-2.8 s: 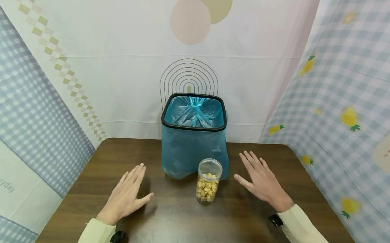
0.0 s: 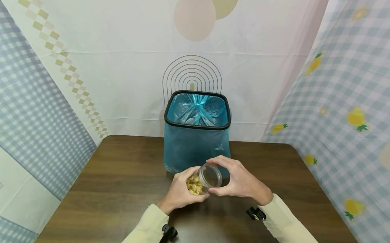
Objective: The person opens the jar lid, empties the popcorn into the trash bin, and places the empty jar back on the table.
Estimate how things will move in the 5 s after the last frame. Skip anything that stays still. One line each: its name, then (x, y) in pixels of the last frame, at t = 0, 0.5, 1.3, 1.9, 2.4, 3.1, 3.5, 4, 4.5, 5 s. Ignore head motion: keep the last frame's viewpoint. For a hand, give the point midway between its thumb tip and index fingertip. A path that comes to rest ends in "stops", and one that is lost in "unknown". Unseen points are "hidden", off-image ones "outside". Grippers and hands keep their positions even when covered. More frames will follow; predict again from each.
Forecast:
clear plastic jar: (199, 183) (184, 184) (169, 184) (169, 184) (174, 187) stops
clear round jar lid: (211, 175) (199, 179) (193, 183) (194, 182) (195, 184) (193, 183) stops
yellow popcorn: (194, 185) (180, 185) (161, 185) (161, 186) (170, 189) stops
left hand: (208, 181) (193, 182) (183, 182) (184, 182) (186, 185) stops
right hand: (208, 176) (203, 176) (192, 181) (194, 182) (193, 184) (194, 181) stops

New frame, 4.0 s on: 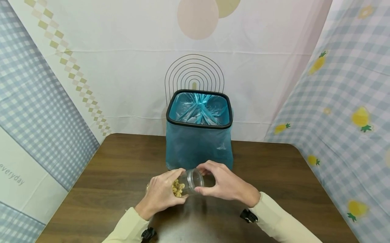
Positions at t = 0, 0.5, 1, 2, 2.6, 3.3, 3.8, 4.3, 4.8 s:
clear plastic jar: (175, 185) (176, 184) (176, 184) (176, 183) (176, 184) (177, 185) (173, 183) (166, 183) (167, 185)
clear round jar lid: (196, 181) (196, 180) (196, 179) (197, 179) (198, 180) (199, 180) (214, 177) (232, 197) (235, 205)
yellow popcorn: (174, 188) (174, 187) (173, 187) (174, 186) (174, 186) (175, 187) (169, 185) (163, 185) (164, 187)
left hand: (188, 183) (188, 182) (188, 182) (189, 182) (189, 182) (189, 182) (181, 180) (175, 180) (175, 181)
right hand: (197, 180) (197, 178) (197, 179) (198, 177) (200, 178) (199, 180) (214, 177) (231, 196) (234, 204)

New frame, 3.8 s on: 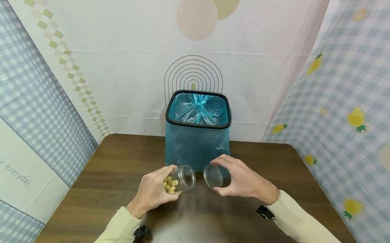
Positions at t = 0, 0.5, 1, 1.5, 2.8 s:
clear plastic jar: (172, 183) (166, 183) (166, 184) (150, 167) (143, 99)
clear round jar lid: (213, 176) (231, 196) (233, 205) stops
yellow popcorn: (168, 185) (162, 185) (163, 187) (147, 169) (132, 101)
left hand: (180, 180) (175, 179) (174, 180) (158, 164) (158, 99)
right hand: (213, 176) (230, 196) (233, 203) (239, 158) (223, 117)

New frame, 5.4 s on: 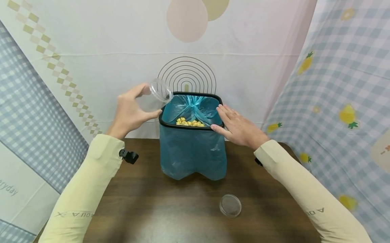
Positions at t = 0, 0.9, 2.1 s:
clear plastic jar: (151, 97) (142, 149) (147, 164)
left hand: (158, 100) (148, 141) (152, 157)

